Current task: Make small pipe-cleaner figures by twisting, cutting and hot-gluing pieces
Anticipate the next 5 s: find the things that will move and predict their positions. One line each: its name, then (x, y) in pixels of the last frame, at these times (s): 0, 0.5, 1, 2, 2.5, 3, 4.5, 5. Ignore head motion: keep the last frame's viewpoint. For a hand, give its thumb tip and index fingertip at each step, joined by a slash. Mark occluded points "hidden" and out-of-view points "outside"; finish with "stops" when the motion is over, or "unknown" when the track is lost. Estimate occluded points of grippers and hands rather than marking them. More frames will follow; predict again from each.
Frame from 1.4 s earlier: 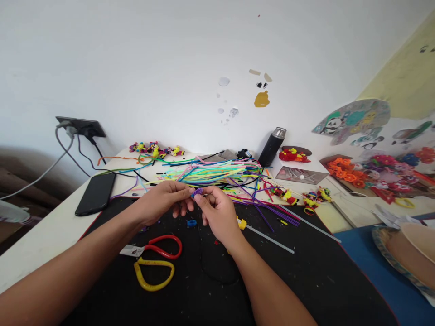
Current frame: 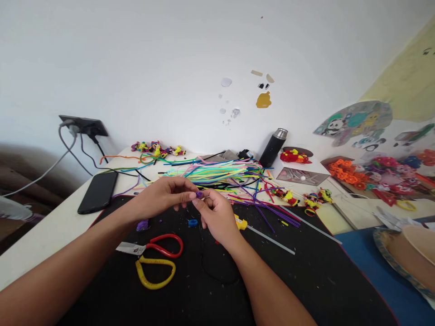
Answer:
left hand: (200, 196)/(199, 196) (200, 194)/(193, 197) (197, 194)/(190, 198) (203, 190)/(194, 192) (203, 189)/(199, 194) (200, 199)/(196, 199) (199, 192)/(194, 196) (197, 196)/(198, 191)

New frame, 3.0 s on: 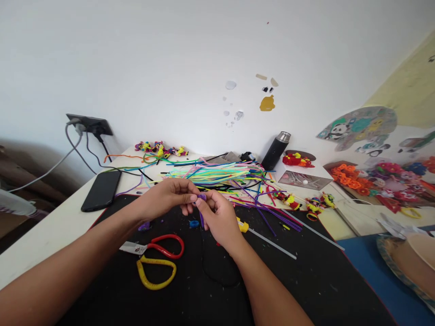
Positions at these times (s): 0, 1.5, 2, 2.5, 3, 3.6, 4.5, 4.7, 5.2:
purple pipe-cleaner coil: (202, 197) (198, 197) (195, 195) (194, 196) (192, 197) (193, 197) (203, 194) (204, 193) (201, 187)
left hand: (203, 200)/(199, 200) (201, 193)/(196, 197) (200, 197)/(200, 192) (200, 196)/(196, 195) (197, 196)/(196, 197) (195, 197)/(201, 192) (207, 197)/(201, 192) (209, 198)/(201, 193) (206, 189)/(201, 186)
right hand: (197, 198)/(197, 204) (195, 203)/(197, 209) (194, 204)/(195, 212) (194, 204)/(195, 211) (193, 205)/(195, 212) (192, 204)/(193, 211) (206, 191)/(205, 205) (208, 191)/(208, 205) (203, 194)/(203, 205)

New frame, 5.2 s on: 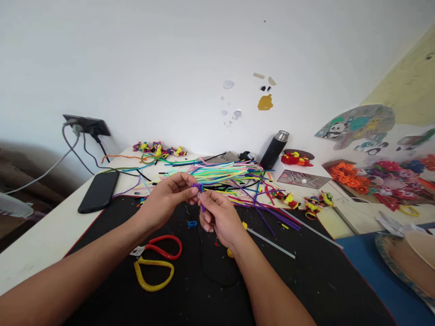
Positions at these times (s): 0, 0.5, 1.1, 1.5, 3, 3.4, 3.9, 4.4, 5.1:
purple pipe-cleaner coil: (198, 187) (198, 188) (199, 192) (197, 190) (199, 195) (202, 199) (199, 198) (197, 195) (198, 194)
left hand: (203, 190)/(198, 186) (205, 193)/(201, 189) (204, 195)/(201, 195) (197, 189)/(199, 190) (201, 200)/(202, 201) (208, 203)/(206, 206) (207, 202)/(202, 208) (201, 197)/(200, 201) (201, 198)/(200, 196)
right hand: (200, 194)/(201, 205) (199, 194)/(200, 205) (196, 195)/(199, 208) (196, 195)/(199, 205) (200, 195)/(200, 199) (205, 190)/(207, 196) (204, 191)/(206, 197) stops

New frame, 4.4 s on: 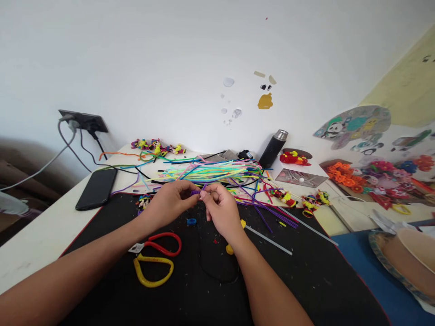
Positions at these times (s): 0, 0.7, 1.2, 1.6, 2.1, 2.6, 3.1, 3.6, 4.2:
purple pipe-cleaner coil: (197, 193) (198, 191) (199, 193) (200, 193) (197, 192) (195, 191) (196, 187) (195, 186) (175, 164)
left hand: (201, 195)/(200, 198) (200, 195)/(199, 194) (200, 196)/(199, 193) (199, 195)/(198, 197) (201, 197)/(199, 194) (198, 195)/(200, 193) (202, 189)/(199, 191) (197, 187)/(197, 189) (181, 169)/(178, 169)
right hand: (201, 191)/(204, 194) (200, 192)/(203, 195) (202, 189)/(206, 196) (202, 190)/(207, 198) (201, 189)/(205, 197) (200, 188)/(204, 199) (202, 186)/(204, 198) (201, 186)/(201, 195) (183, 227)/(186, 232)

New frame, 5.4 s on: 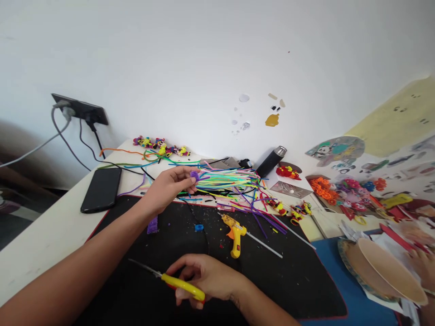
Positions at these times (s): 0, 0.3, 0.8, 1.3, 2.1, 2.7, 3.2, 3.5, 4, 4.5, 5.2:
purple pipe-cleaner coil: (194, 177) (178, 161) (186, 169) (191, 177) (200, 190) (202, 193) (201, 195) (190, 178) (195, 182) (200, 188) (208, 200)
red and yellow handled scissors: (170, 280) (203, 240) (213, 229) (207, 227) (209, 223) (211, 225) (210, 225) (196, 240) (177, 259) (173, 260) (182, 252)
left hand: (202, 179)/(199, 175) (185, 165)/(182, 161) (193, 173)/(189, 169) (198, 180)/(192, 174) (203, 195)/(202, 188) (205, 198)/(203, 191) (203, 199)/(202, 193) (197, 181)/(194, 173) (202, 186)/(199, 181) (204, 193)/(203, 186) (214, 203)/(209, 200)
right hand: (171, 301)/(165, 276) (212, 255)/(201, 254) (224, 224)/(194, 224) (200, 223)/(192, 224) (200, 216)/(194, 221) (196, 222)/(196, 224) (198, 217)/(199, 225) (183, 246)/(186, 249) (177, 274)/(177, 257) (177, 264)/(176, 255) (213, 203)/(209, 207)

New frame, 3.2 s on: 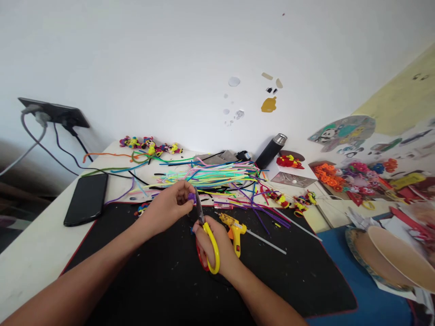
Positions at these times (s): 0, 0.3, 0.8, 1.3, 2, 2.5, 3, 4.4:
purple pipe-cleaner coil: (192, 197) (177, 181) (182, 185) (189, 191) (199, 203) (201, 205) (202, 207) (206, 208)
red and yellow handled scissors: (204, 229) (190, 247) (171, 268) (165, 271) (173, 263) stops
left hand: (195, 202)/(194, 195) (184, 184)/(182, 174) (189, 190)/(188, 182) (193, 197)/(193, 188) (205, 207)/(200, 203) (207, 211)/(203, 206) (207, 213)/(201, 211) (209, 212)/(202, 219)
right hand: (190, 222)/(193, 230) (175, 256)/(180, 257) (171, 285)/(172, 265) (169, 275)/(169, 264) (205, 207)/(202, 210) (206, 204)/(205, 211) (207, 206)/(208, 214) (212, 205)/(211, 214)

